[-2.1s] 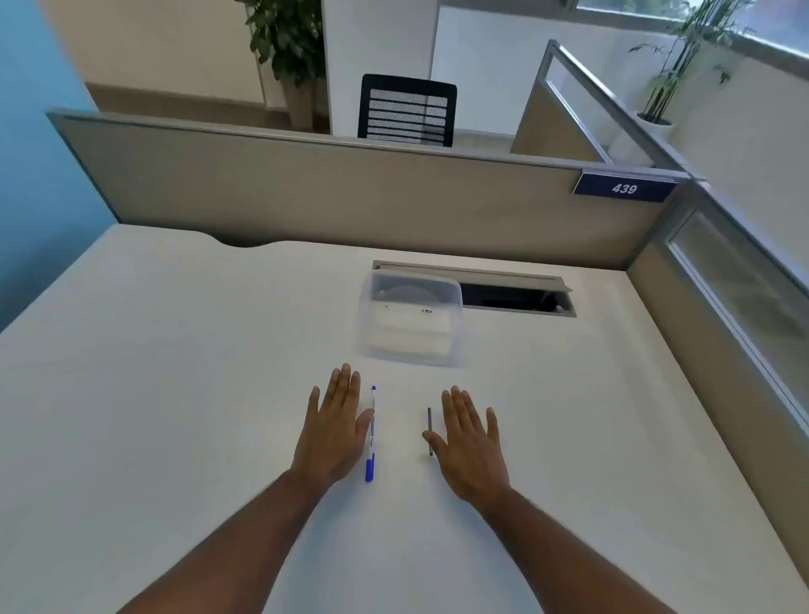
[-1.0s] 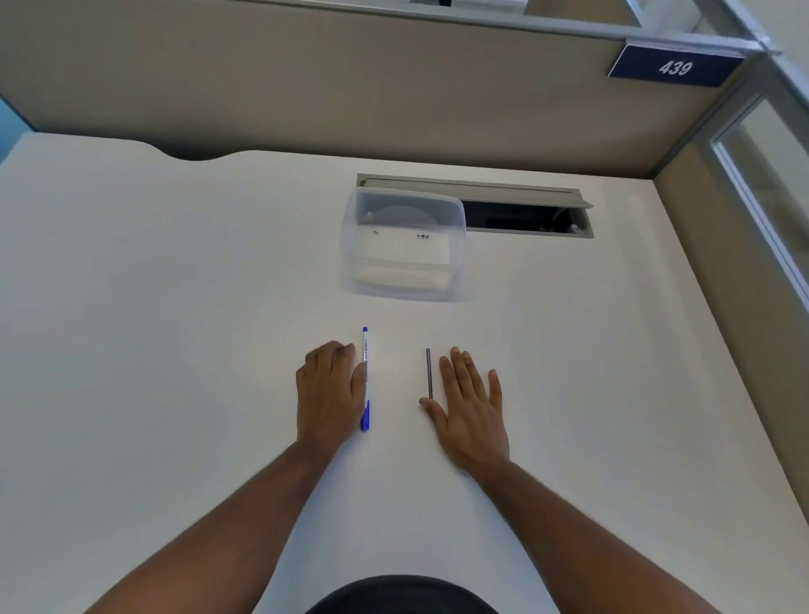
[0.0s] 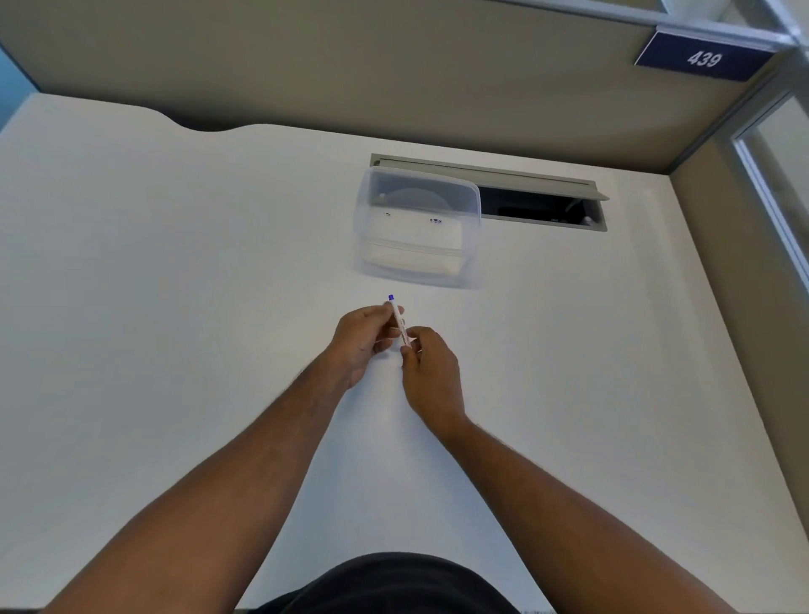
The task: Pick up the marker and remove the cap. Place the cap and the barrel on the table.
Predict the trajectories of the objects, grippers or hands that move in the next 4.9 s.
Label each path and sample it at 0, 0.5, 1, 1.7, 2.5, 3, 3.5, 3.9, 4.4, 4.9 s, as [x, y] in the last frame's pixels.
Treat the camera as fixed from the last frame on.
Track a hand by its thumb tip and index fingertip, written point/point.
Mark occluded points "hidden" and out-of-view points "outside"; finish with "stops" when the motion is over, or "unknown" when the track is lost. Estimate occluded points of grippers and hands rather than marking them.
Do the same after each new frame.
white marker barrel with blue cap: [404, 334] [398, 340] [403, 335] [398, 326] [405, 345] [420, 350] [422, 344] [424, 339] [437, 337] [446, 335]
small blue marker end plug: [392, 297] hidden hidden hidden [369, 325] [371, 332] [372, 340] stops
thin dark ink refill: hidden hidden hidden hidden hidden hidden hidden hidden [403, 357] [407, 341]
left hand: [390, 310]/[404, 314] [382, 310]/[400, 315] [386, 310]/[401, 312] [382, 303]/[397, 304] [370, 300]/[368, 314] [374, 319]/[364, 326] [357, 318]/[364, 324] stops
right hand: [411, 349]/[407, 336] [405, 354]/[386, 364] [409, 345]/[407, 366] [411, 331]/[403, 355] [412, 354]/[412, 347] [408, 350]/[402, 345] [414, 346]/[403, 356] [415, 344]/[405, 354] [429, 344]/[415, 353] [432, 334]/[420, 341]

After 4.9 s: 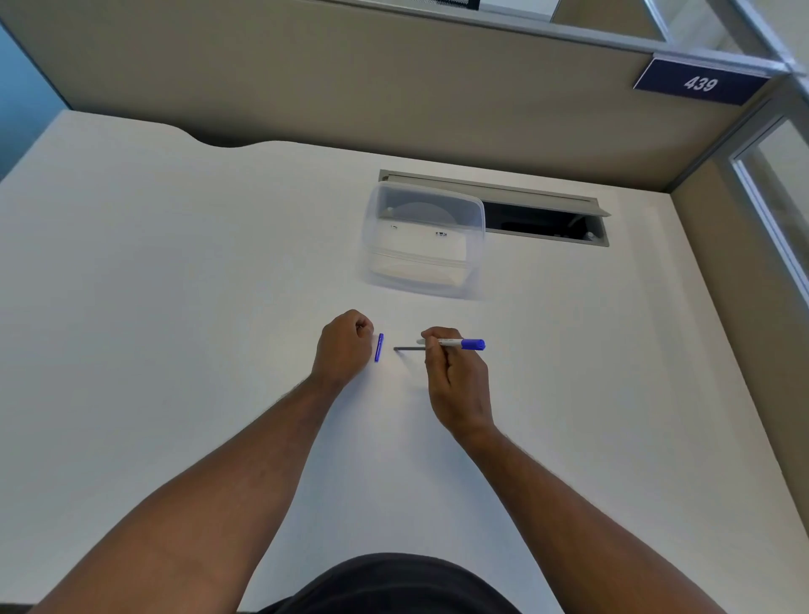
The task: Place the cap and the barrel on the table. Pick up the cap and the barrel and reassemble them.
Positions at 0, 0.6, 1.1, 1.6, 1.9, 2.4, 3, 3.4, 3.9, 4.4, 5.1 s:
white marker barrel with blue cap: [450, 343] [398, 369] [392, 350] [390, 342] [390, 342] [390, 343] [388, 341] [385, 339] [385, 340] [378, 346] [346, 337]
thin dark ink refill: [442, 357] [442, 357] [442, 357] [442, 357] [442, 357] [443, 366] [452, 319] [443, 328] [441, 328] [426, 341] hidden
left hand: [360, 329]/[368, 334] [361, 328]/[370, 332] [390, 351]/[384, 344] [383, 352]/[388, 345] [383, 353]/[388, 345] [384, 353]/[389, 347] [382, 350]/[390, 340] [379, 350]/[386, 339] [377, 351]/[384, 336] [365, 353]/[375, 344] [330, 347]/[338, 336]
right hand: [436, 341]/[425, 348] [431, 374]/[414, 335] [412, 379]/[404, 331] [468, 351]/[462, 332] [457, 363]/[452, 370] [448, 388]/[455, 381] [465, 338]/[460, 332] [472, 331]/[462, 320] [474, 329]/[462, 320] [460, 338]/[442, 329] [388, 350]/[388, 324]

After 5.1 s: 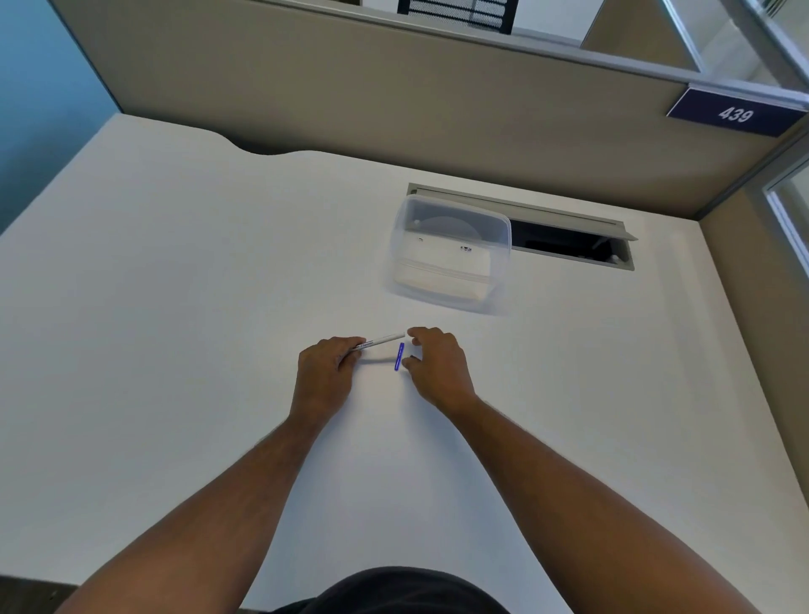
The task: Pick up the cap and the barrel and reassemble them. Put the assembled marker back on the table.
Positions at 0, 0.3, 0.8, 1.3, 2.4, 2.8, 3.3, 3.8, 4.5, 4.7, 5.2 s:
white marker barrel with blue cap: [369, 344] [366, 342] [355, 338] [375, 339] [393, 344] [394, 345] [394, 347] [398, 345] [428, 360] [429, 366] [449, 371]
small blue marker end plug: [399, 357] [399, 356] [412, 334] [425, 310] [436, 324] [435, 325] [434, 327] [436, 327] [449, 311] [448, 317] [464, 323]
left hand: [353, 352]/[361, 342] [350, 351]/[357, 340] [344, 347]/[350, 336] [361, 347]/[369, 338] [383, 352]/[388, 347] [386, 353]/[392, 350] [384, 354]/[391, 351] [387, 353]/[394, 348] [396, 351]/[402, 337] [395, 359]/[401, 339] [395, 363]/[399, 340]
right hand: [409, 360]/[410, 334] [400, 350]/[406, 338] [401, 344]/[400, 340] [446, 307]/[436, 300] [443, 322]/[441, 313] [443, 324]/[440, 313] [444, 326]/[439, 318] [436, 333]/[431, 320] [435, 337]/[454, 304] [435, 341]/[449, 309] [456, 341]/[466, 319]

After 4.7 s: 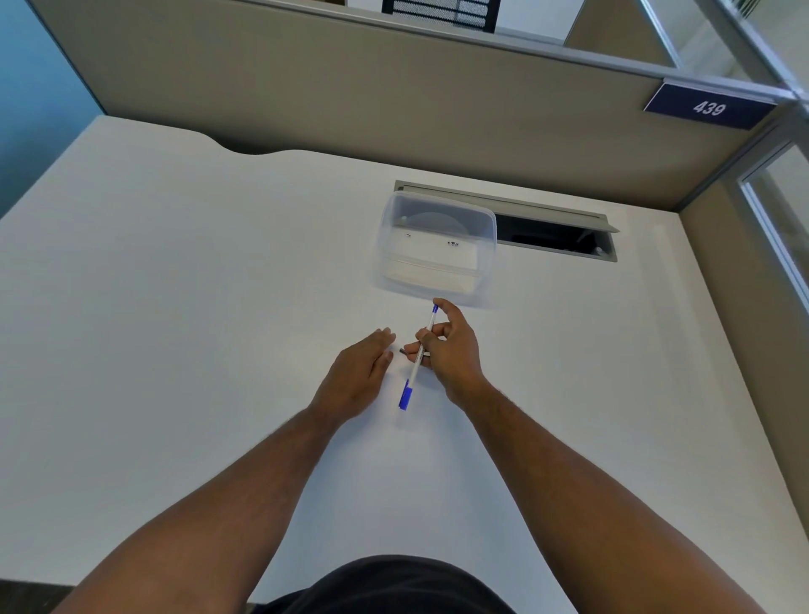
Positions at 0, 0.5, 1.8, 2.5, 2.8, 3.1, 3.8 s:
white marker barrel with blue cap: [418, 358] [438, 363] [457, 388] stops
small blue marker end plug: [435, 309] [451, 315] [454, 337] stops
thin dark ink refill: [404, 352] [404, 352] [404, 352] [416, 350] [414, 341] [431, 261] [429, 243]
right hand: [424, 333]/[436, 302] [444, 334]/[454, 311] [459, 349]/[463, 350] [433, 372]/[428, 373] [438, 365]/[429, 362] [458, 286]/[449, 282] [454, 258]/[448, 255]

